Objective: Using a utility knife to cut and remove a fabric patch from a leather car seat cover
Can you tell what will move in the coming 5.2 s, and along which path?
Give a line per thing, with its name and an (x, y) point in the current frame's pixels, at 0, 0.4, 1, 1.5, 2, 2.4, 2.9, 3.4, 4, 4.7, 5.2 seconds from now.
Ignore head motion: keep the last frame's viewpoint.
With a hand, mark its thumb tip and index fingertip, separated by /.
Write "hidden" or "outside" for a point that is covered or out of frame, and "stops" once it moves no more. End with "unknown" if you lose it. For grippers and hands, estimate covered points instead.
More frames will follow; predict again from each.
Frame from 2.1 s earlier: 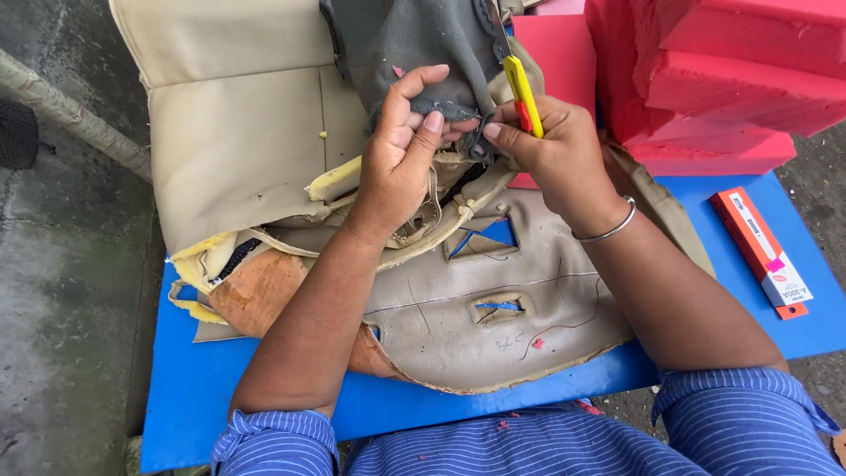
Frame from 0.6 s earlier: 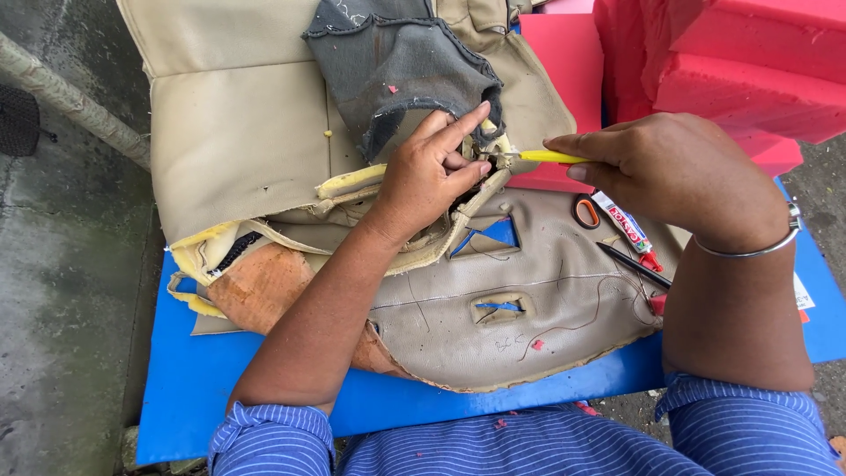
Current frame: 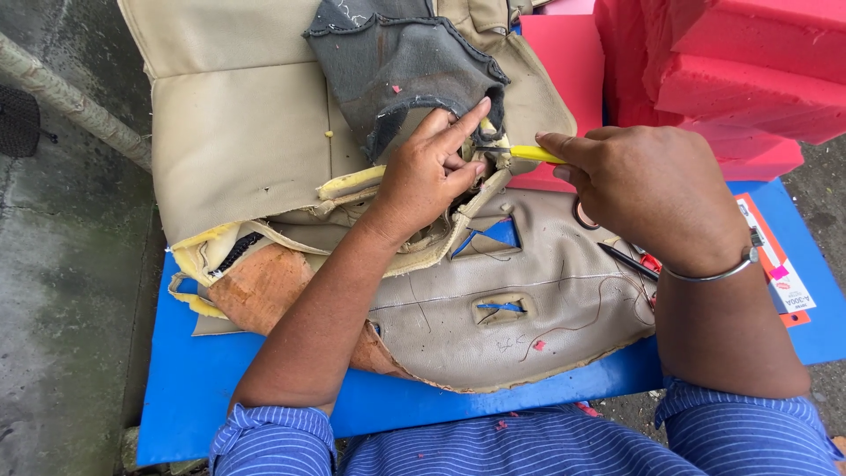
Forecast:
yellow utility knife: (531, 153) (544, 152) (556, 139) (525, 159) (507, 152) (557, 119) (547, 153) (502, 157) (568, 130) (522, 154) (518, 160)
dark gray fabric patch: (410, 73) (407, 76) (410, 77) (408, 75) (407, 77) (410, 78) (407, 81) (406, 82) (409, 86) stops
left hand: (482, 166)/(488, 103) (477, 172)/(476, 93) (476, 173)/(470, 89) (479, 171)/(471, 89) (480, 175)/(476, 90) (467, 174)/(440, 64) (477, 177)/(484, 108) (482, 185)/(487, 106) (459, 187)/(471, 95) (473, 200)/(482, 100) (466, 200)/(471, 89)
right hand: (579, 166)/(542, 137) (595, 164)/(558, 141) (581, 158)/(570, 143) (575, 163)/(533, 143) (567, 165)/(515, 144) (596, 147)/(558, 124) (606, 168)/(554, 143) (560, 175)/(514, 149) (615, 152)/(574, 122) (551, 164)/(521, 143) (537, 172)/(507, 156)

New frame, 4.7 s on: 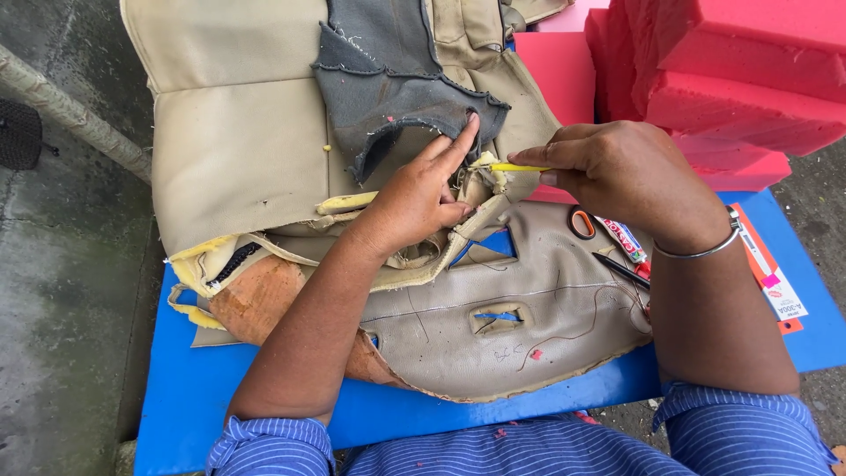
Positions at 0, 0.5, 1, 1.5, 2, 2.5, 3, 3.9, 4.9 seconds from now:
yellow utility knife: (516, 168) (511, 174) (500, 180) (497, 179) (513, 180) (500, 176) (550, 155) (478, 80) (466, 190)
dark gray fabric patch: (407, 103) (408, 107) (412, 116) (411, 118) (411, 116) (413, 114) (402, 115) (437, 110) (606, 79)
beige leather seat cover: (301, 139) (303, 138) (300, 140) (300, 140) (299, 139) (301, 141) (297, 141) (267, 127) (357, 140)
left hand: (469, 212)/(476, 116) (461, 213)/(465, 106) (486, 214)/(487, 145) (484, 201)/(483, 144) (485, 201)/(486, 131) (466, 201)/(481, 125) (461, 202)/(451, 98) (424, 168)/(420, 96) (378, 217)/(379, 166)
right hand: (543, 177)/(514, 158) (530, 185)/(501, 170) (528, 191)/(505, 177) (526, 191)/(502, 180) (550, 190)/(511, 168) (518, 187)/(493, 167) (585, 171)/(536, 146) (475, 91)/(480, 89) (472, 212)/(473, 196)

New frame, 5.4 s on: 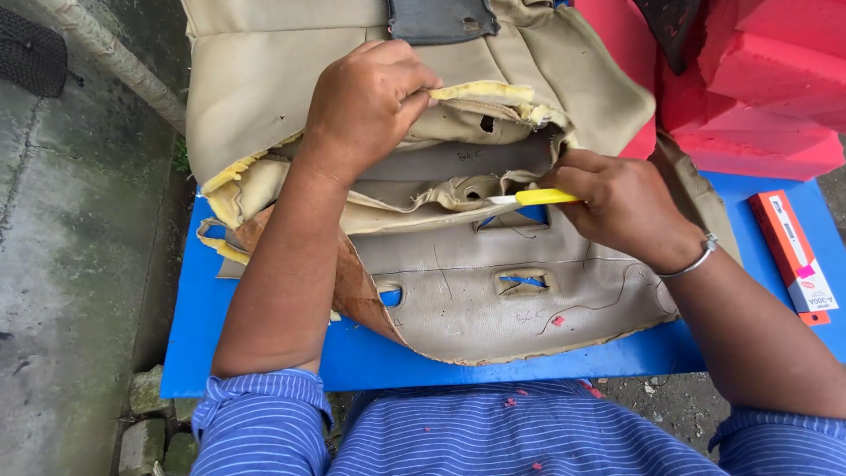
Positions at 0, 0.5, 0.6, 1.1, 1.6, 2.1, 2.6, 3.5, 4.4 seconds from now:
yellow utility knife: (539, 197) (549, 176) (574, 122) (522, 225) (567, 247) (531, 193) (529, 194) (575, 63) (478, 204)
beige leather seat cover: (436, 73) (424, 125) (420, 122) (421, 128) (431, 137) (425, 132) (424, 109) (405, 110) (401, 43)
left hand: (435, 102)/(437, 95) (300, 247)/(304, 166) (290, 283)/(277, 182) (330, 235)/(338, 205) (332, 266)/(323, 238) (330, 251)/(318, 190) (292, 191)/(295, 204) (262, 105)/(208, 100) (358, 211)/(363, 160)
right hand: (558, 195)/(540, 187) (564, 182)/(562, 150) (574, 140)/(580, 132) (551, 219)/(533, 207) (567, 255)/(536, 236) (542, 206)/(544, 193) (540, 193)/(536, 179) (563, 93)/(600, 74) (498, 194)/(488, 166)

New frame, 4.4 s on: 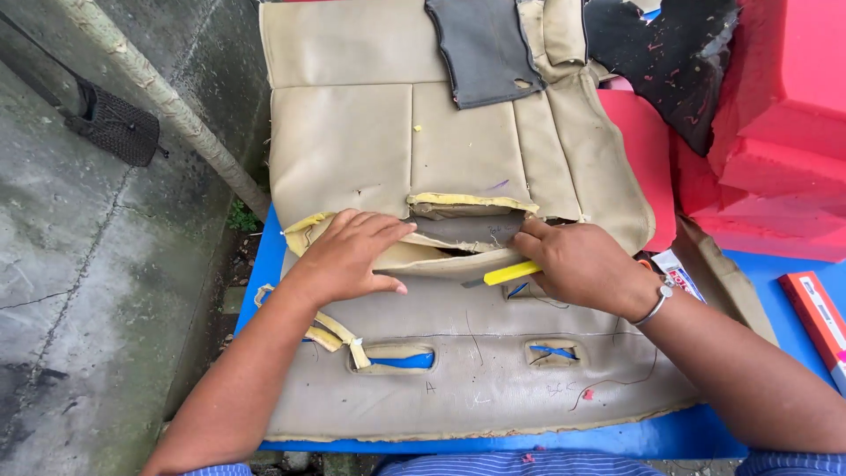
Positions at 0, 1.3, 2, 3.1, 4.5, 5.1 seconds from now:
yellow utility knife: (509, 274) (561, 169) (442, 296) (461, 150) (570, 68) (472, 182)
beige leather seat cover: (447, 145) (445, 137) (439, 172) (435, 200) (442, 161) (439, 210)
left hand: (398, 277)/(405, 232) (346, 179)/(352, 168) (348, 198)/(340, 167) (383, 148)/(386, 116) (371, 215)/(352, 208) (411, 263)/(391, 245)
right hand: (528, 266)/(517, 240) (564, 170)/(559, 165) (472, 287)/(436, 276) (455, 175)/(460, 159) (554, 114)/(560, 103) (461, 223)/(461, 224)

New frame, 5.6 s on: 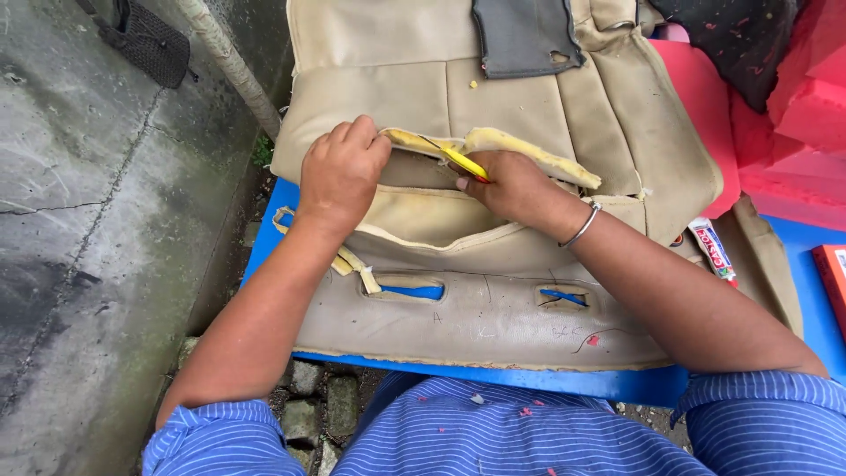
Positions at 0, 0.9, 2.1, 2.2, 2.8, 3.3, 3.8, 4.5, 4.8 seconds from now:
yellow utility knife: (463, 161) (457, 153) (421, 80) (427, 114) (440, 157) (451, 147) (479, 165) (489, 166) (504, 177)
beige leather seat cover: (482, 116) (484, 110) (467, 130) (470, 142) (448, 110) (449, 105) (454, 113) (455, 116) (461, 124)
left hand: (377, 143)/(373, 154) (391, 181)/(379, 150) (381, 175)/(369, 176) (375, 176)/(364, 174) (329, 206)/(279, 183) (276, 185)/(272, 165) (243, 191)/(251, 148) (265, 187)/(262, 147) (323, 193)/(306, 154)
right hand: (458, 183)/(455, 171) (448, 174)/(445, 162) (441, 101)/(423, 80) (446, 125)/(422, 110) (451, 159)/(441, 154) (468, 161)/(448, 150) (497, 179)/(484, 182) (505, 179)/(490, 177) (518, 189)/(495, 183)

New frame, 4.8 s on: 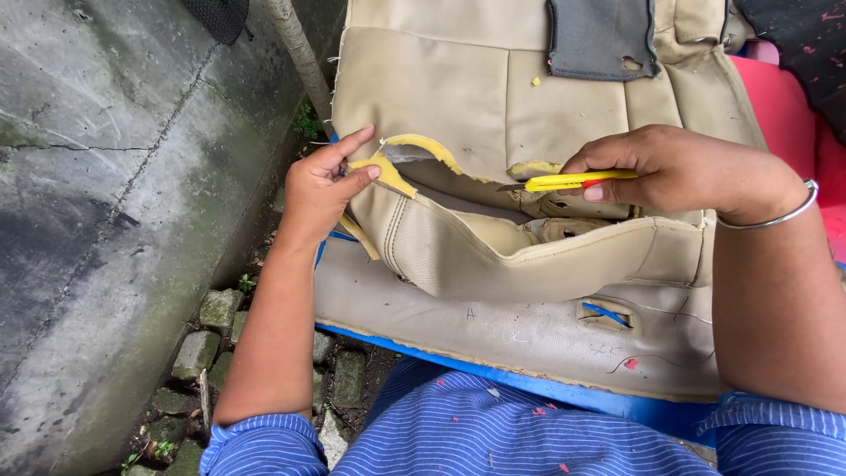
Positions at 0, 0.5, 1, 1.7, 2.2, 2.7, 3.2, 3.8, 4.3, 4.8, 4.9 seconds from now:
yellow utility knife: (571, 181) (473, 107) (475, 93) (483, 117) (473, 137) (437, 176) (441, 182) (454, 168) (449, 175) (447, 180) (458, 179)
beige leather seat cover: (529, 119) (565, 113) (582, 127) (590, 126) (573, 117) (539, 120) (537, 125) (542, 125) (541, 124) (549, 124) (549, 125)
left hand: (376, 172)/(366, 130) (404, 165)/(386, 110) (363, 169)/(362, 133) (398, 176)/(385, 127) (402, 178)/(384, 124) (412, 190)/(393, 125) (414, 197)/(393, 127) (408, 186)/(389, 119) (418, 188)/(396, 124) (426, 204)/(409, 125) (423, 203)/(405, 126)
right hand: (585, 196)/(559, 186) (478, 141)/(482, 122) (474, 124)/(493, 122) (486, 139)/(488, 134) (476, 153)/(476, 136) (468, 179)/(461, 171) (483, 188)/(462, 172) (472, 177)/(453, 166) (469, 179)/(450, 169) (466, 185)/(455, 182) (476, 183)/(466, 181)

